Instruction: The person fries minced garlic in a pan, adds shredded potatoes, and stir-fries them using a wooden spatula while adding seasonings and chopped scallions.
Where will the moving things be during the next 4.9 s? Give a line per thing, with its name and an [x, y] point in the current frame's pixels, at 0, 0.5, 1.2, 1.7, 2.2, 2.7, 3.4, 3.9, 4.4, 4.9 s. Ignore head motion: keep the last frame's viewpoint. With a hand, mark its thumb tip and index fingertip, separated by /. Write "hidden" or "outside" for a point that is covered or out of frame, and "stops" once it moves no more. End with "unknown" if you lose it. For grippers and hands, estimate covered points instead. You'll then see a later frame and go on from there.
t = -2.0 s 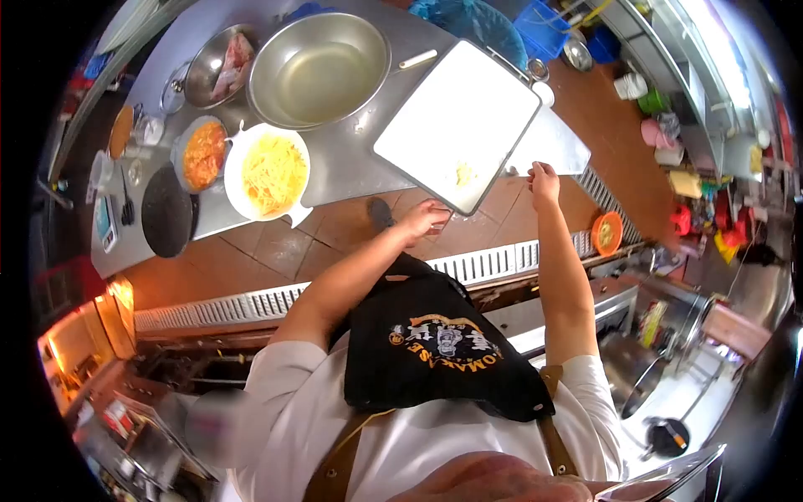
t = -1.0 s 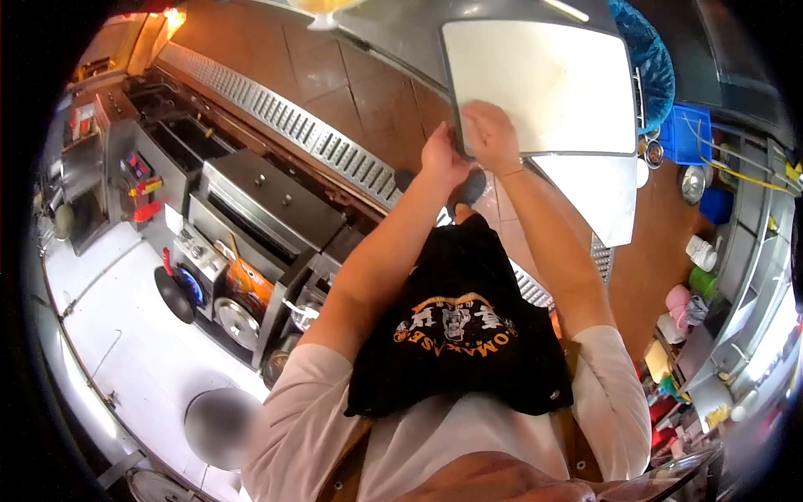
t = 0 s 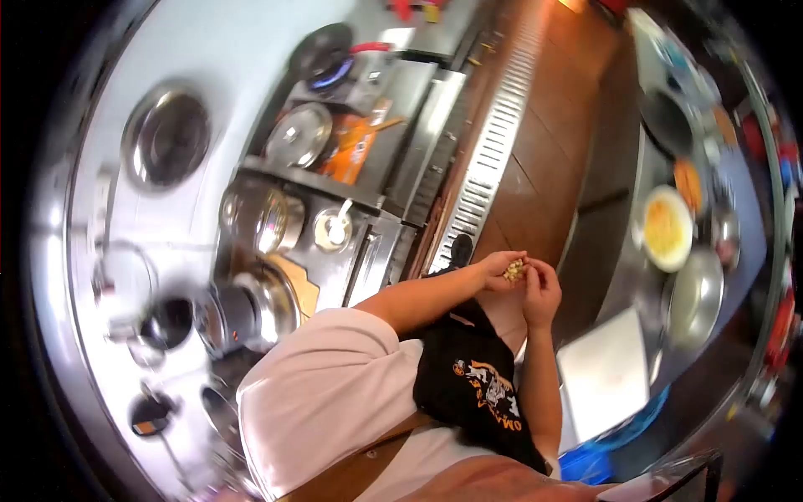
minced garlic: [514, 270] [415, 147] [328, 59] [328, 59] [328, 59] [328, 59] [324, 61] [334, 50] [337, 41] [329, 43]
wooden spatula: [373, 129] [373, 129] [373, 129] [373, 129] [366, 130] [404, 45] [324, 46] [326, 44] [342, 30] [340, 22]
left hand: [524, 249]/[528, 259] [300, 44]/[309, 46] [312, 28]/[312, 26] [423, 109]/[428, 113] [392, 111]/[399, 122] [448, 59]/[445, 62] [483, 198]/[487, 200] [497, 179]/[506, 182] [549, 144]/[556, 150] [529, 135]/[535, 129]
right hand: [533, 269]/[531, 262] [519, 243]/[520, 241] [536, 198]/[541, 199] [556, 188]/[557, 187] [546, 152]/[545, 152] [440, 47]/[434, 53] [333, 42]/[332, 46] [333, 32]/[332, 36] [348, 12]/[347, 18] [344, 8]/[343, 13]

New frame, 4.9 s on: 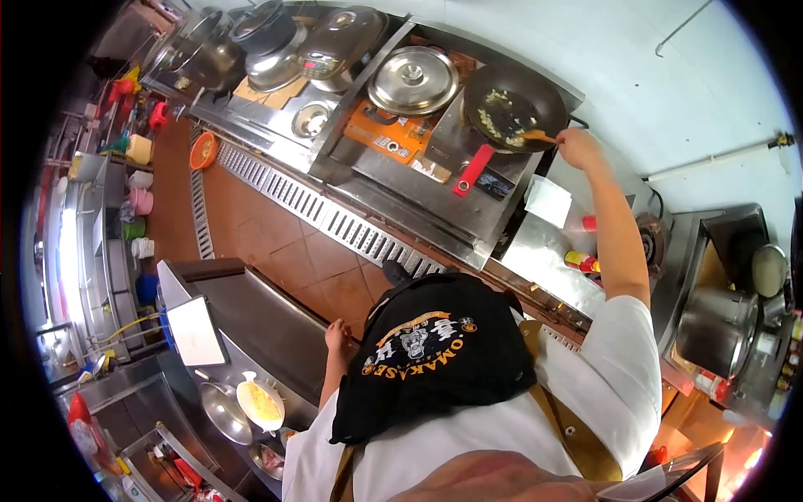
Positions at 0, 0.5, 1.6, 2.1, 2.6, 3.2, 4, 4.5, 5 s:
minced garlic: [498, 119] [489, 121] [497, 117] [500, 128] [499, 123] [491, 110] [490, 113] [512, 109] [497, 112]
wooden spatula: [542, 137] [520, 122] [533, 127] [517, 118] [506, 110] [514, 108] [547, 112] [565, 125] [533, 125]
left hand: [342, 318]/[343, 326] [343, 331]/[345, 337] [345, 336]/[353, 340] [348, 324]/[352, 327] [350, 295]/[351, 297] [430, 190]/[428, 199] [479, 176]/[473, 179] [469, 200]/[464, 204] [471, 183]/[465, 185]
right hand: [559, 145]/[555, 143] [540, 131]/[537, 130] [547, 145]/[545, 143] [536, 133]/[530, 128] [527, 125]/[521, 119] [518, 125]/[518, 123] [564, 152]/[566, 146] [583, 174]/[581, 164] [539, 137]/[543, 130]

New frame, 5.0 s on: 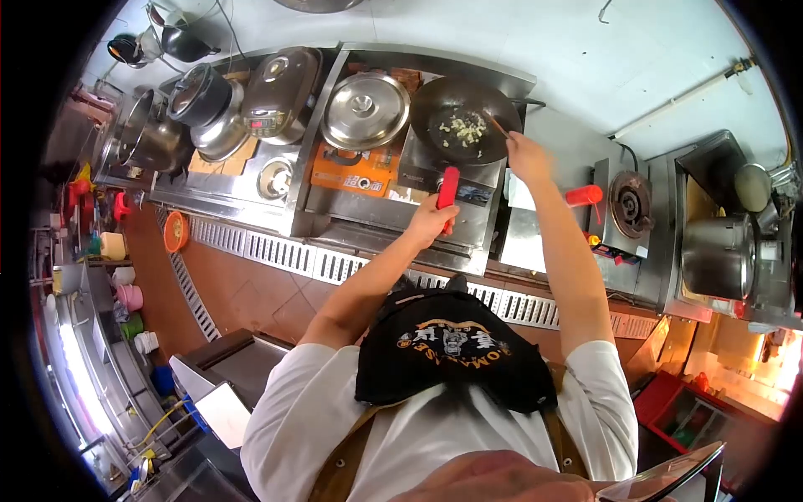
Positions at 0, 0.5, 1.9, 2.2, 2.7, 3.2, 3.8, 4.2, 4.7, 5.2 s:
black frying pan with red handle: [465, 119] [467, 110] [482, 117] [482, 117] [482, 117] [482, 117] [482, 117] [482, 117] [469, 119] [468, 116]
wooden spatula: [499, 128] [474, 123] [489, 126] [486, 115] [495, 133] [492, 143] [483, 125] [487, 147] [470, 144] [469, 135]
left hand: [458, 208]/[452, 211] [453, 198]/[449, 200] [399, 384]/[400, 389] [402, 377]/[403, 383] [386, 377]/[392, 380] [385, 366]/[387, 369] [393, 367]/[395, 370] [394, 262]/[398, 269] [452, 197]/[448, 214] [467, 193]/[465, 209]
right hand: [509, 141]/[511, 132] [485, 136]/[484, 128] [501, 137]/[495, 129] [501, 116]/[501, 113] [509, 144]/[504, 138] [502, 150]/[500, 146] [495, 134]/[492, 129] [504, 153]/[501, 147] [493, 161]/[494, 155] [493, 149]/[494, 142]

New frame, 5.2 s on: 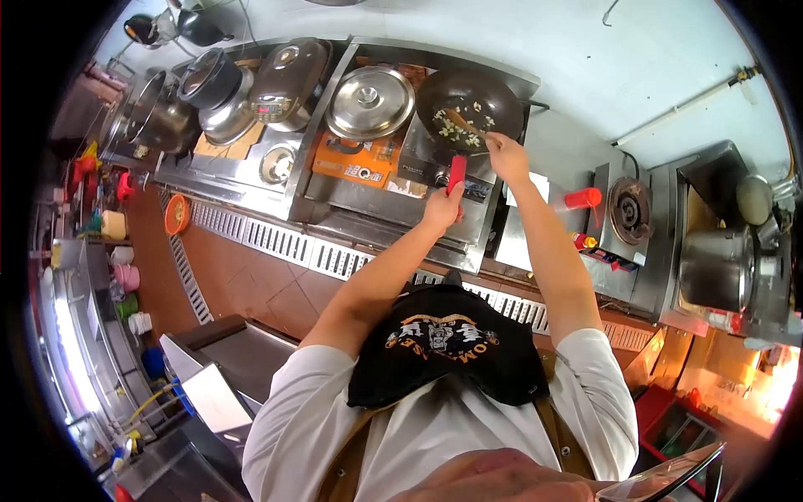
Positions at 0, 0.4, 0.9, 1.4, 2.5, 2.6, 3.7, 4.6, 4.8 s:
wooden spatula: [468, 127] [509, 121] [507, 139] [478, 132] [573, 159] [582, 163] [529, 118] [519, 111] [498, 137]
white plastic colander: [296, 452] [296, 452] [296, 452] [300, 456] [473, 84] [503, 83] [553, 84] [515, 69] [308, 189]
shredded potatoes: [298, 451] [298, 451] [298, 451] [305, 448] [429, 79] [454, 95] [471, 121] stops
left hand: [463, 183]/[460, 200] [459, 196]/[460, 211] [367, 319]/[372, 319] [310, 442]/[309, 433] [407, 70]/[398, 60] [446, 64]/[440, 39] [464, 83]/[463, 53] [411, 82]/[402, 57] [304, 207]/[301, 202]
right hand: [490, 141]/[493, 135] [530, 151]/[527, 144] [533, 158]/[526, 153] [511, 143]/[497, 147] [600, 198]/[591, 188] [608, 210]/[598, 198] [539, 145]/[539, 133] [536, 141]/[534, 129] [513, 150]/[508, 140]

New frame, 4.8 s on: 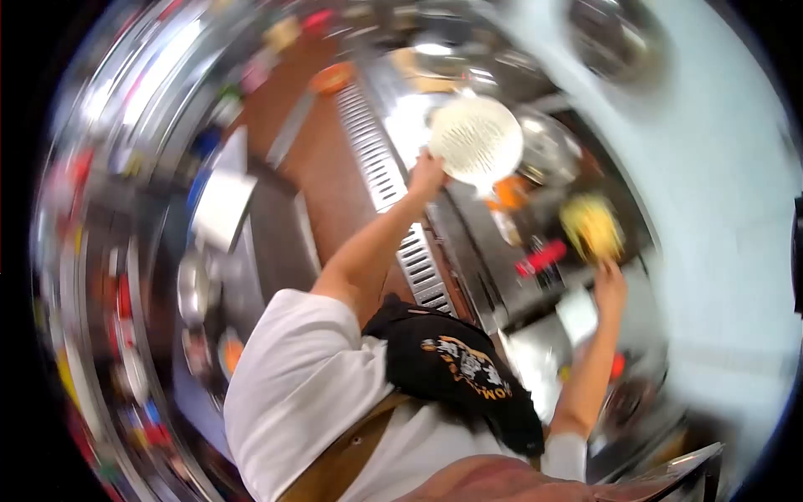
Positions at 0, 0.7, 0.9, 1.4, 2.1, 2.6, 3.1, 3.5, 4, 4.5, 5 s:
wooden spatula: [602, 247] [591, 224] [597, 232] [609, 224] [576, 210] [587, 224] [626, 238] [642, 250] [643, 260] [599, 220] [584, 220]
white plastic colander: [476, 141] [188, 286] [199, 286] [222, 280] hidden hidden hidden hidden hidden hidden hidden
left hand: [439, 159]/[439, 155] [194, 282]/[195, 277] [208, 273]/[211, 272] [496, 261]/[495, 263] [541, 250]/[537, 256] [536, 251]/[528, 251] [539, 260]/[532, 262] [549, 256]/[541, 258] [536, 261]/[529, 262] [545, 252]/[539, 252] [533, 244]/[529, 248]
right hand: [604, 265]/[606, 256] [596, 228]/[600, 227] [605, 245]/[608, 246] [607, 239]/[611, 235] [579, 235]/[584, 228] [593, 244]/[595, 241] [644, 276]/[641, 269] [653, 299]/[652, 288] [646, 308]/[646, 298] [591, 245]/[597, 239] [584, 244]/[588, 234]

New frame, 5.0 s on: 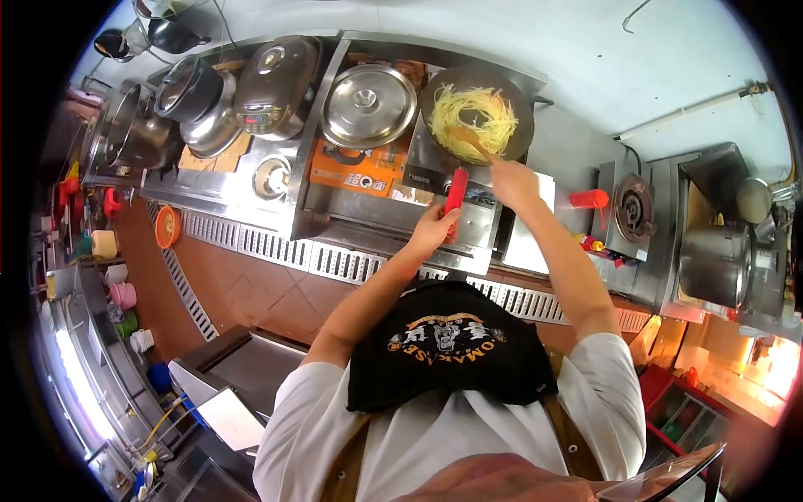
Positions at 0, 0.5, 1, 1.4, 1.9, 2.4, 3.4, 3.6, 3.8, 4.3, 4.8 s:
black frying pan with red handle: [477, 115] [478, 116] [477, 115] [476, 116] [482, 118] [499, 130] [521, 154] [531, 162] [525, 136] [496, 129] [484, 118]
wooden spatula: [478, 146] [484, 131] [496, 130] [507, 120] hidden hidden [572, 150] [587, 151] [584, 149] [582, 139] [490, 162]
shredded potatoes: [473, 122] [474, 122] [473, 122] [475, 122] [474, 123] [487, 129] [521, 148] [533, 143] [523, 146] [491, 140] [476, 125]
left hand: [458, 211]/[457, 213] [455, 214]/[456, 215] [457, 213]/[457, 214] [459, 208]/[458, 207] [458, 210]/[457, 206] [471, 208]/[464, 209] [510, 226]/[504, 236] [507, 249]/[505, 254] [513, 213]/[507, 222] [487, 207]/[482, 214] [456, 198]/[453, 199]
right hand: [500, 168]/[494, 153] [501, 151]/[499, 150] [513, 149]/[511, 145] [515, 143]/[514, 139] [517, 157]/[518, 155] [503, 184]/[505, 180] [607, 199]/[596, 188] [618, 201]/[607, 188] [613, 195]/[601, 184] [602, 204]/[596, 189] [489, 220]/[492, 212]

